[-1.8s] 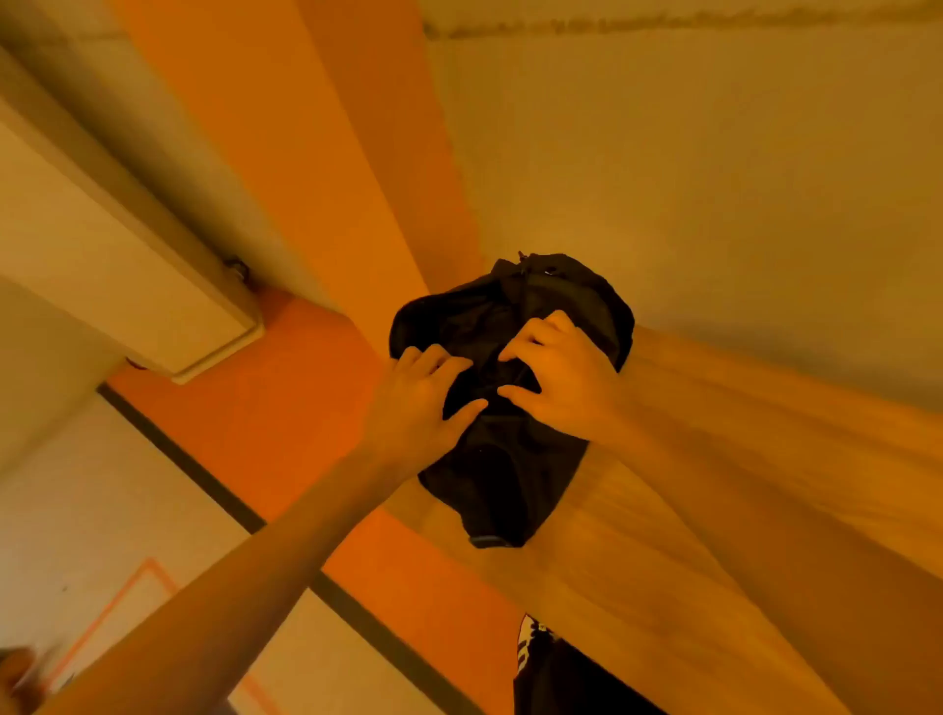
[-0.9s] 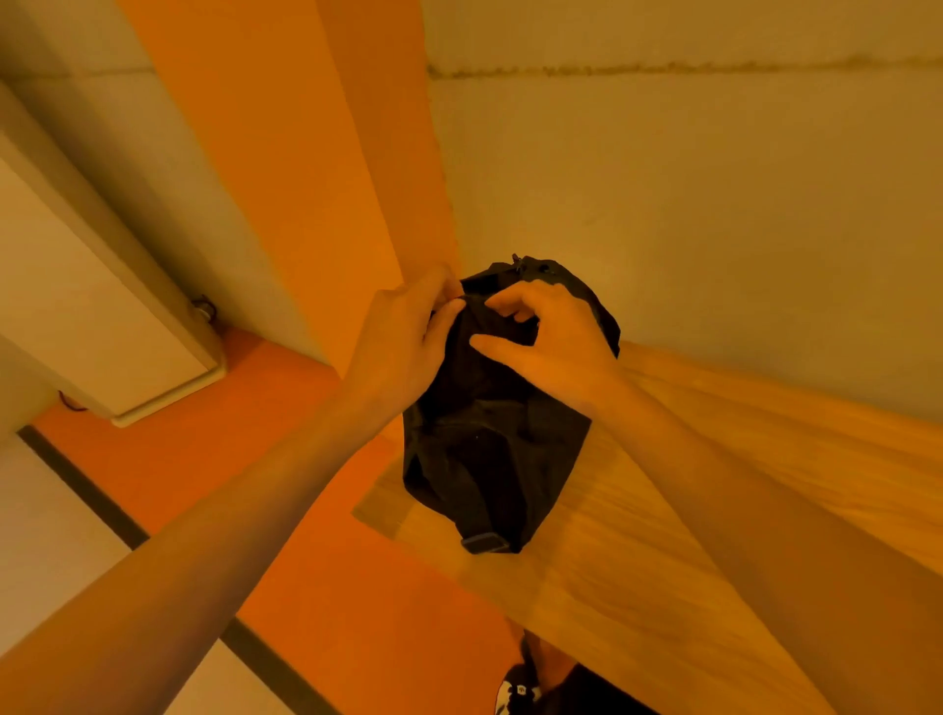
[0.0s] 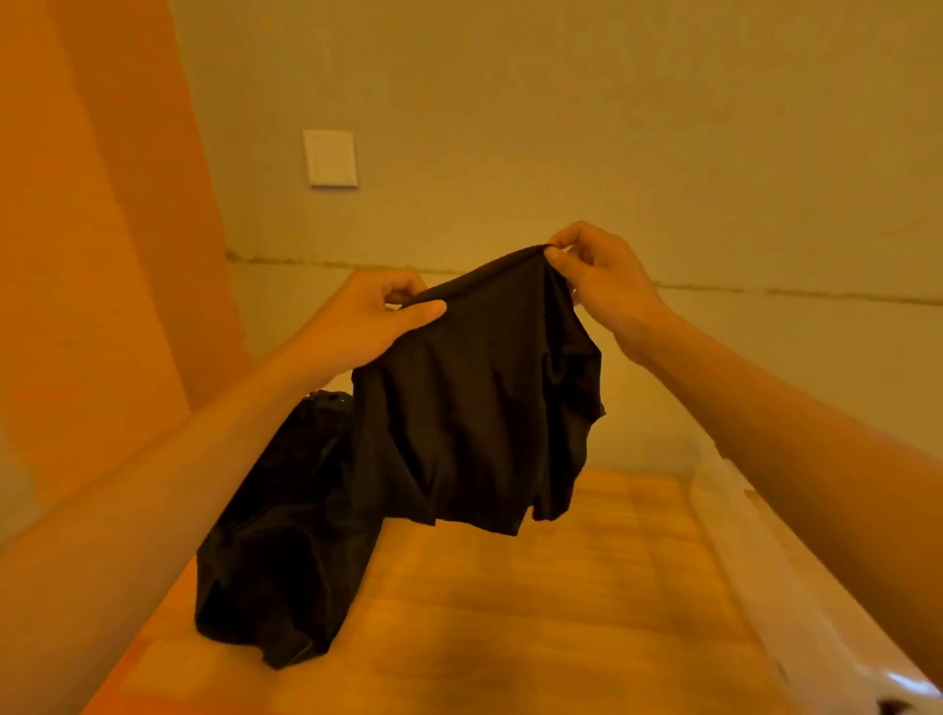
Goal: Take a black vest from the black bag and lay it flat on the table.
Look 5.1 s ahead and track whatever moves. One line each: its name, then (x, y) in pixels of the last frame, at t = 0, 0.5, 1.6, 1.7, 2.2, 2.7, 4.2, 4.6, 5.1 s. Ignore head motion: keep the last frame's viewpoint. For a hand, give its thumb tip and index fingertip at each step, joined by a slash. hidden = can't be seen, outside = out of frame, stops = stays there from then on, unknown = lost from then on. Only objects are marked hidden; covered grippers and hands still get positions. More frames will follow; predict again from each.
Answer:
black sleeveless vest: (479, 398) (569, 397) (607, 415) (602, 414) (611, 418) (571, 418) (572, 452) (575, 435) (594, 388)
left hand: (446, 297)/(438, 312) (523, 279)/(518, 295) (568, 280)/(573, 294) (547, 254)/(570, 267) (581, 163)/(598, 196) (474, 146)/(502, 171) (472, 257)/(479, 260) (471, 237)/(476, 235) (466, 184)/(452, 176)
right hand: (552, 243)/(544, 256) (663, 272)/(658, 286) (645, 210)/(644, 248) (657, 257)/(668, 266) (648, 264)/(642, 256) (726, 257)/(727, 266) (735, 295)/(721, 296) (736, 245)/(727, 225) (792, 150)/(817, 117)

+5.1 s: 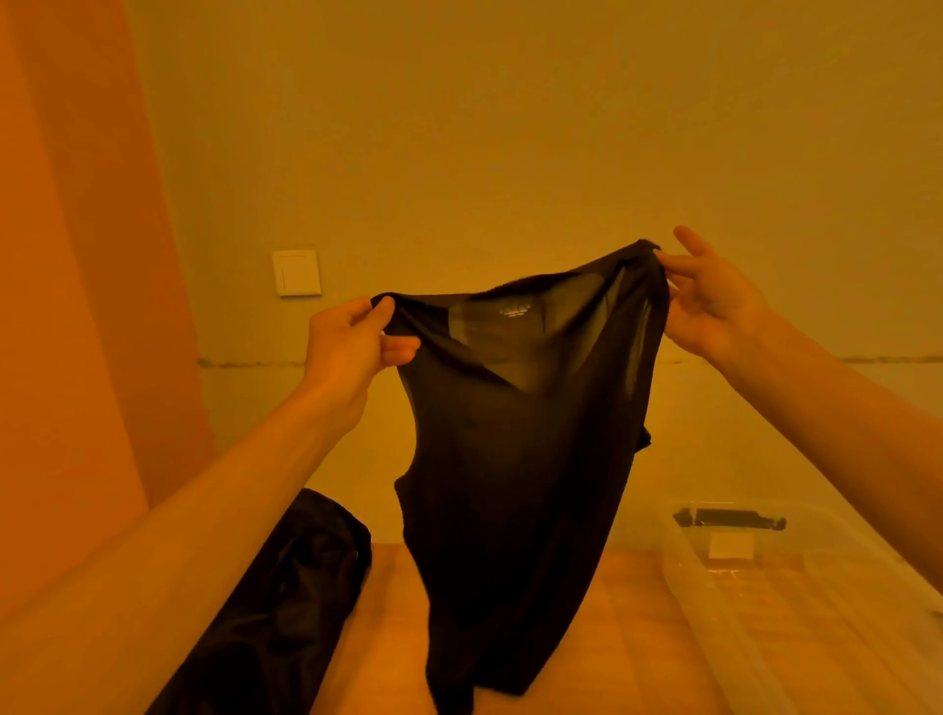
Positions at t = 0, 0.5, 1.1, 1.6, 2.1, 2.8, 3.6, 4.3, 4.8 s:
black sleeveless vest: (519, 472) (569, 476) (626, 473) (603, 480) (499, 472) (525, 482) (528, 503) (523, 498) (538, 535)
left hand: (387, 303)/(379, 295) (435, 353)/(438, 352) (624, 408)/(616, 438) (480, 406)/(469, 394) (361, 247)/(342, 207) (361, 189)/(353, 183) (369, 147)/(362, 146) (312, 101)/(315, 122) (289, 65)/(297, 95)
right hand: (650, 261)/(670, 233) (634, 231)/(666, 170) (648, 222)/(677, 155) (658, 227)/(683, 186) (667, 242)/(706, 220) (689, 205)/(662, 181) (684, 159)/(670, 167) (710, 136)/(698, 125) (770, 49)/(771, 24)

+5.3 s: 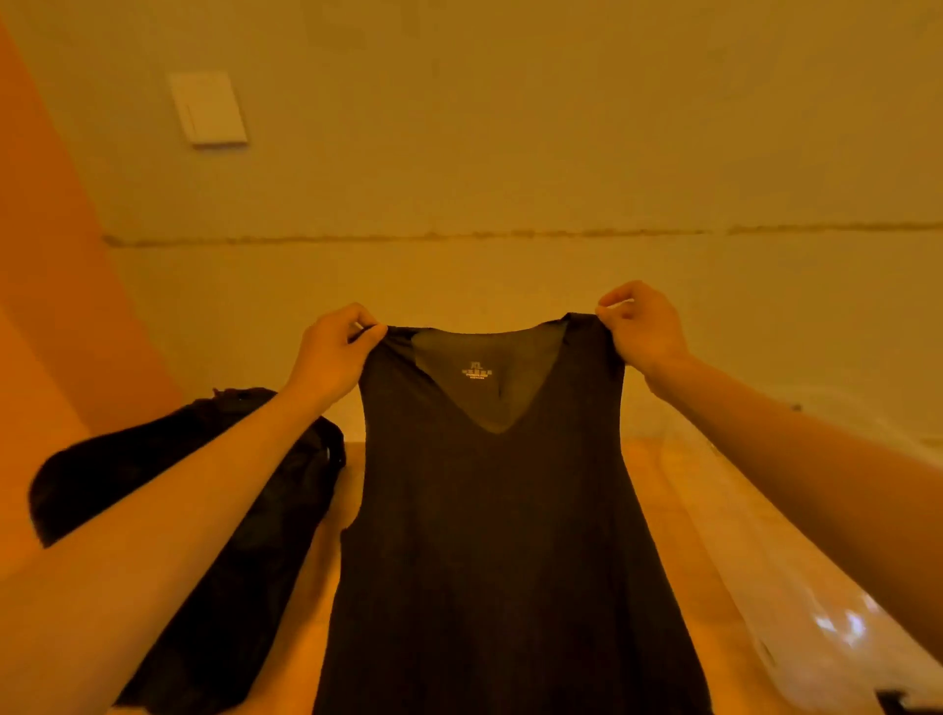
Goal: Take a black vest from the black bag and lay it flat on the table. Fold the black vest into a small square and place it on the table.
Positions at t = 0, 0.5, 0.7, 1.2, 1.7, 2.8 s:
black sleeveless vest: (498, 568) (497, 559) (493, 561) (489, 602) (495, 622) (503, 638)
left hand: (382, 322)/(380, 338) (415, 376)/(409, 385) (419, 394)/(413, 397) (471, 513)/(451, 471) (461, 528)/(443, 477) outside
right hand: (608, 305)/(604, 304) (576, 368)/(573, 369) (559, 381)/(559, 382) (506, 486)/(523, 457) (527, 507)/(543, 471) outside

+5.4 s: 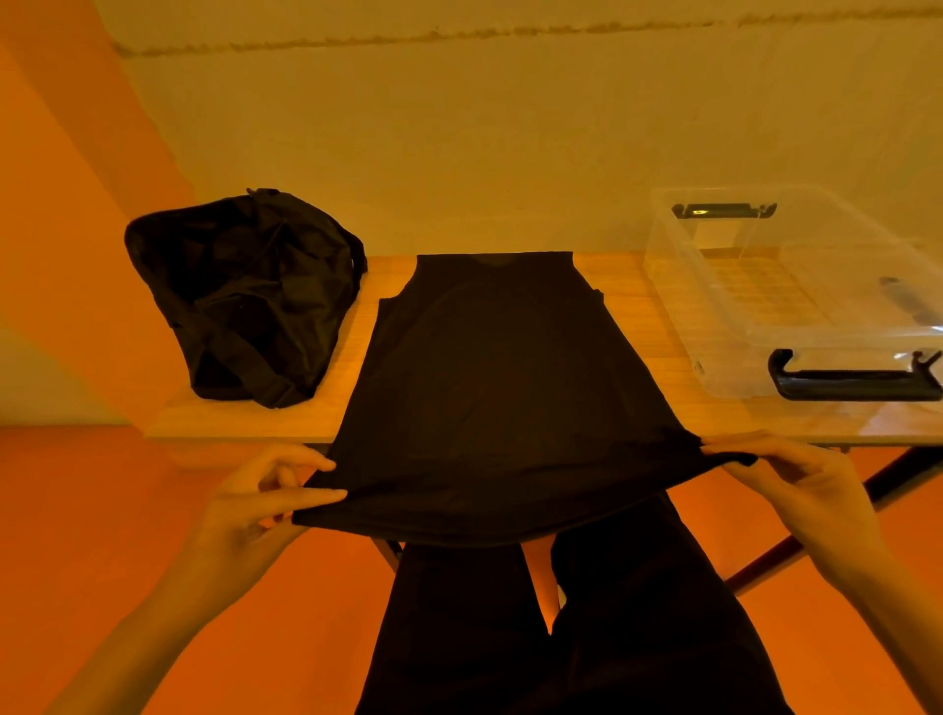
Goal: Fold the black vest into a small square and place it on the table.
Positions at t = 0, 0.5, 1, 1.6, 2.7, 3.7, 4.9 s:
black sleeveless vest: (504, 405) (503, 393) (501, 377) (493, 338) (500, 344) stops

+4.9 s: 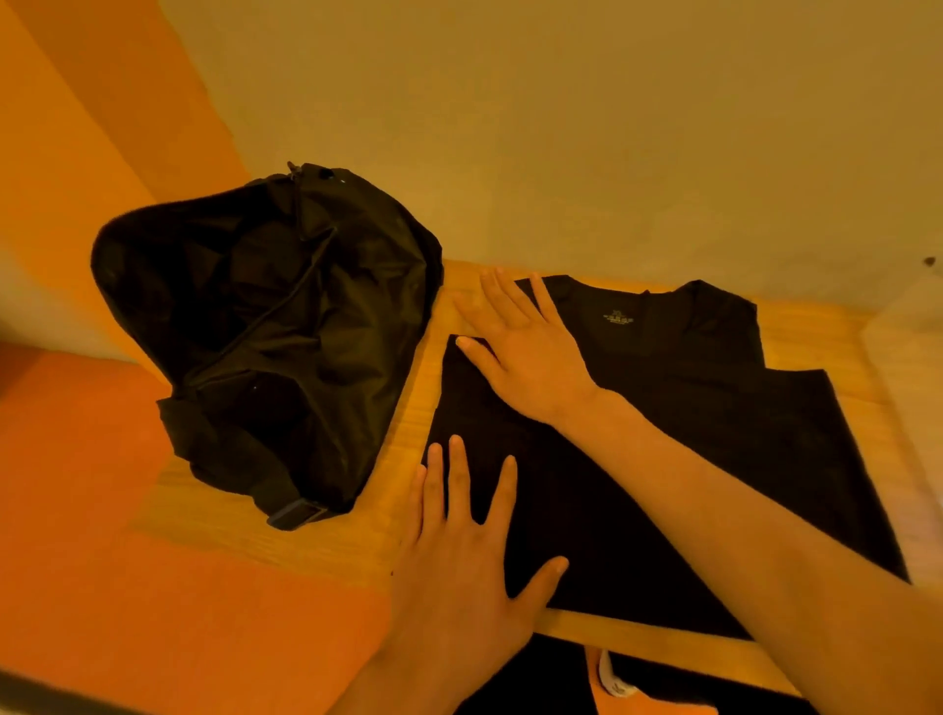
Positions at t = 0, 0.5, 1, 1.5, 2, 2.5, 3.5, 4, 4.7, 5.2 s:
black sleeveless vest: (648, 464) (648, 464) (648, 464) (648, 464) (648, 464) (648, 464) (614, 479) (623, 462) (646, 466) (649, 487)
left hand: (555, 552)/(506, 470) (804, 456)/(829, 408) (835, 434)/(850, 391) (807, 489)/(845, 439) (715, 455)/(713, 380) (599, 521)/(563, 429) (562, 286)/(555, 275) (559, 254)/(555, 259) (555, 294)/(553, 298) (554, 407)/(551, 406)
right hand: (465, 338)/(463, 298) (788, 531)/(823, 478) (823, 592)/(849, 528) (786, 603)/(808, 536) (768, 498)/(789, 432) (759, 517)/(767, 444) (724, 294)/(740, 294) (747, 273)/(753, 270) (779, 315)/(793, 287) (783, 438)/(769, 415)

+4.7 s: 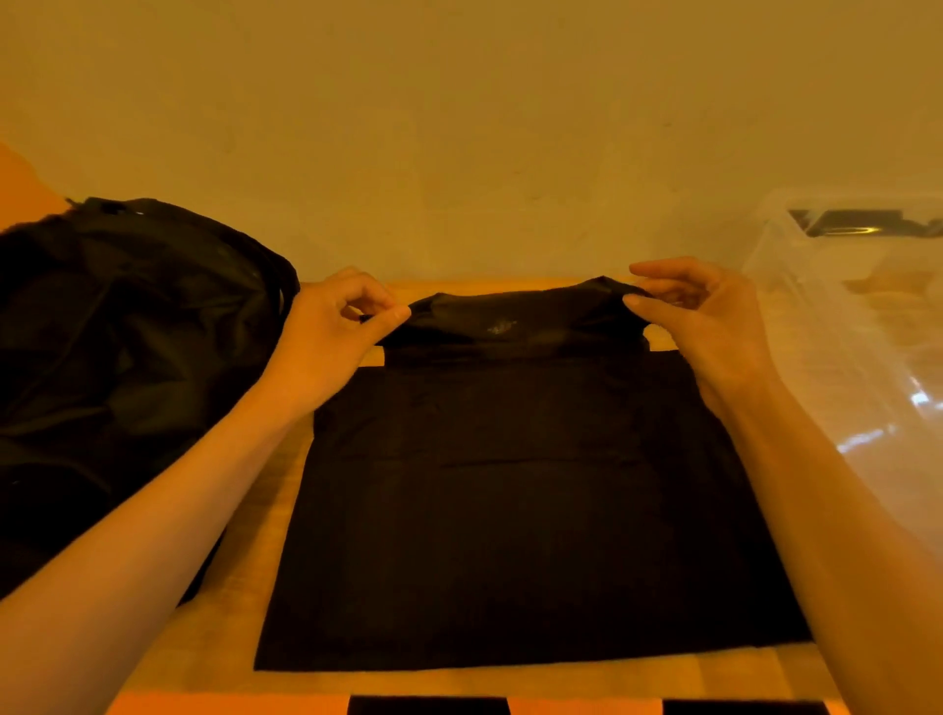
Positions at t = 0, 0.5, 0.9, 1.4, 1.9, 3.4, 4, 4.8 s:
black sleeveless vest: (519, 479) (526, 502) (526, 502) (527, 515) stops
left hand: (403, 309)/(401, 314) (417, 433)/(416, 432) (426, 442)/(415, 433) (476, 405)/(452, 342) (479, 396)/(441, 327) (463, 559)/(410, 448) (742, 648)/(748, 519) (751, 665)/(745, 513)
right hand: (627, 298)/(635, 268) (650, 423)/(634, 401) (662, 444)/(644, 416) (534, 378)/(557, 326) (527, 373)/(552, 318) (647, 590)/(652, 491) (801, 673)/(820, 576) (783, 697)/(830, 599)

